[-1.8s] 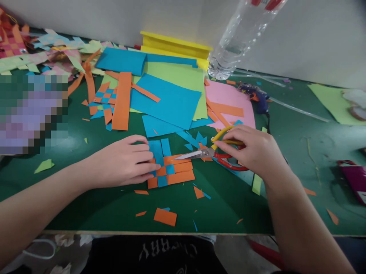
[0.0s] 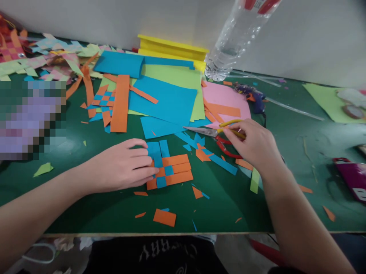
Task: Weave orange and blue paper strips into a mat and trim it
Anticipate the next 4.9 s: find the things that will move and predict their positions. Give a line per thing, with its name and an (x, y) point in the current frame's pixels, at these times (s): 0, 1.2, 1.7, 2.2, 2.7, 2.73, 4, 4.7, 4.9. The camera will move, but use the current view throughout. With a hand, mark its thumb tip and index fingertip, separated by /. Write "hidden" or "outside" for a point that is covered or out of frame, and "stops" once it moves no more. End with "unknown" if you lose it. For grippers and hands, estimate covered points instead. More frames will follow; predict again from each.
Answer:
purple hot glue gun: (254, 96) (254, 96) (254, 96) (254, 96) (254, 96) (254, 96) hidden (234, 102) (214, 121)
left hand: (152, 175)/(154, 174) (160, 182)/(162, 181) (159, 182)/(160, 181) (159, 181)/(161, 181) (153, 181)/(162, 185) (153, 182)/(163, 184) (150, 181)/(160, 183) (150, 178)/(156, 180) (148, 177)/(156, 178)
right hand: (225, 131)/(227, 132) (193, 181)/(192, 178) (192, 184)/(183, 177) (193, 203)/(173, 181) (190, 210)/(168, 176) (190, 210)/(168, 176) unknown

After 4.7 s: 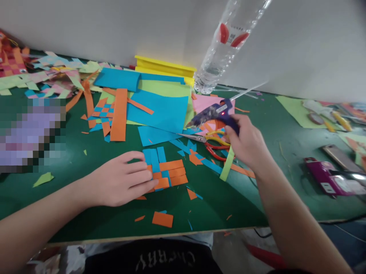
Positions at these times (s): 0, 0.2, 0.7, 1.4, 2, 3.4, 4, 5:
purple hot glue gun: (217, 113) (203, 129) (207, 135) (192, 149) (191, 150) (192, 150) stops
left hand: (149, 181)/(153, 183) (147, 180)/(154, 182) (146, 178)/(153, 181) (144, 177)/(151, 179) (143, 178)/(149, 180) (142, 178)/(150, 180) (141, 178)/(150, 183) (145, 179)/(151, 179)
right hand: (227, 127)/(227, 117) (215, 142)/(215, 130) (205, 154)/(215, 136) (202, 160)/(201, 145) (203, 159)/(200, 145) (205, 158)/(201, 147) (206, 158)/(200, 147) (206, 158)/(201, 144)

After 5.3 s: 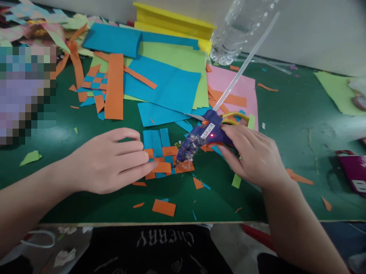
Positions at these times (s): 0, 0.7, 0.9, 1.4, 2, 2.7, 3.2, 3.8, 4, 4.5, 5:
red and yellow handled scissors: (225, 121) (225, 121) (225, 121) (225, 121) (225, 121) (225, 121) (225, 121) (225, 121) (223, 121) (219, 129) (207, 148)
purple hot glue gun: (205, 132) (207, 133) (207, 133) (212, 131) (250, 99) (273, 70) (266, 76) (267, 80) stops
light green paper strip: (237, 180) (237, 180) (237, 180) (237, 180) (237, 180) (237, 180) (237, 180) (237, 180) (252, 158) (243, 160) (240, 167)
left hand: (142, 166)/(151, 167) (143, 164)/(152, 165) (144, 165)/(153, 165) (142, 163)/(153, 166) (143, 161)/(154, 165) (145, 163)/(156, 167) (145, 164)/(156, 167) (138, 158)/(166, 159) (142, 155)/(156, 158) (150, 165)/(149, 163) (149, 166)/(150, 167)
right hand: (220, 144)/(214, 127) (222, 145)/(217, 126) (222, 145)/(218, 126) (223, 144)/(223, 127) (248, 119)/(263, 102) (263, 80)/(278, 82) (262, 84)/(278, 78) (233, 136)/(224, 123) (235, 137)/(223, 122) (231, 134)/(222, 123) (220, 145)/(209, 138)

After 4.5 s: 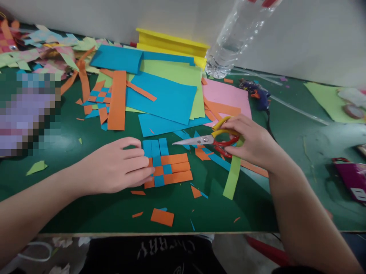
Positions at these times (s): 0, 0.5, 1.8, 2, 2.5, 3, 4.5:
red and yellow handled scissors: (213, 139) (201, 157) (200, 154) (200, 154) (200, 154) (201, 154) (207, 154)
light green paper strip: (234, 169) (231, 176) (227, 170) (228, 171) (227, 169) (230, 172) (232, 169)
left hand: (149, 173)/(148, 171) (148, 175)/(149, 176) (146, 176)/(141, 178) (144, 174)/(142, 180) (144, 175)/(147, 181) stops
right hand: (226, 143)/(217, 133) (216, 154)/(205, 147) (216, 152)/(204, 145) (215, 152)/(202, 146) (215, 151)/(202, 147) (215, 151)/(203, 145) (228, 143)/(214, 142)

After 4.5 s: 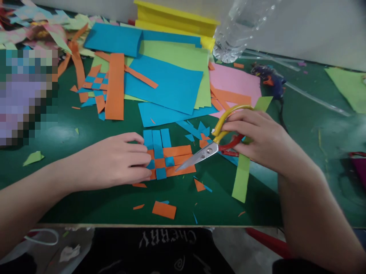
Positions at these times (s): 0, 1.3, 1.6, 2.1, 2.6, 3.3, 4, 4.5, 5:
red and yellow handled scissors: (216, 146) (213, 149) (215, 148) (217, 148) (226, 124) (227, 117) (223, 116) stops
light green paper strip: (245, 163) (240, 161) (242, 163) (246, 160) (251, 155) (246, 160) (250, 173) stops
left hand: (150, 170)/(147, 175) (150, 170)/(146, 174) (151, 170)/(145, 174) (149, 170)/(144, 175) (150, 171)/(142, 176) (146, 149)/(139, 150) (152, 156)/(150, 129) (152, 159)/(147, 132) (146, 141)/(145, 135)
right hand: (237, 135)/(221, 133) (235, 136)/(217, 136) (237, 135)/(218, 136) (241, 134)/(222, 135) (243, 129)/(235, 121) (235, 129)/(233, 117) (231, 124)/(229, 116) (227, 124)/(219, 126) (225, 126)/(216, 129)

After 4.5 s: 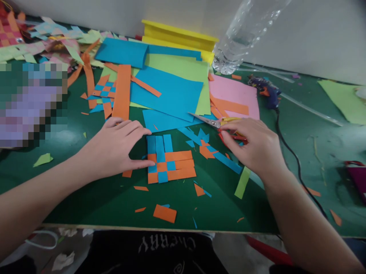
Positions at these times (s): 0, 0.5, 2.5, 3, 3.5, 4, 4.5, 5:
orange and blue woven paper mat: (169, 163) (170, 165) (165, 155) (168, 169) (170, 179) (170, 175) (173, 174) (173, 174)
left hand: (154, 164)/(150, 137) (149, 146)/(148, 140) (137, 173)/(137, 179) unknown
right hand: (225, 132)/(217, 133) (223, 134)/(215, 136) (222, 133)/(219, 132) (223, 133)/(219, 132) (223, 133)/(219, 134) (220, 136)/(214, 135) (208, 151)/(202, 146) (201, 157)/(188, 147)

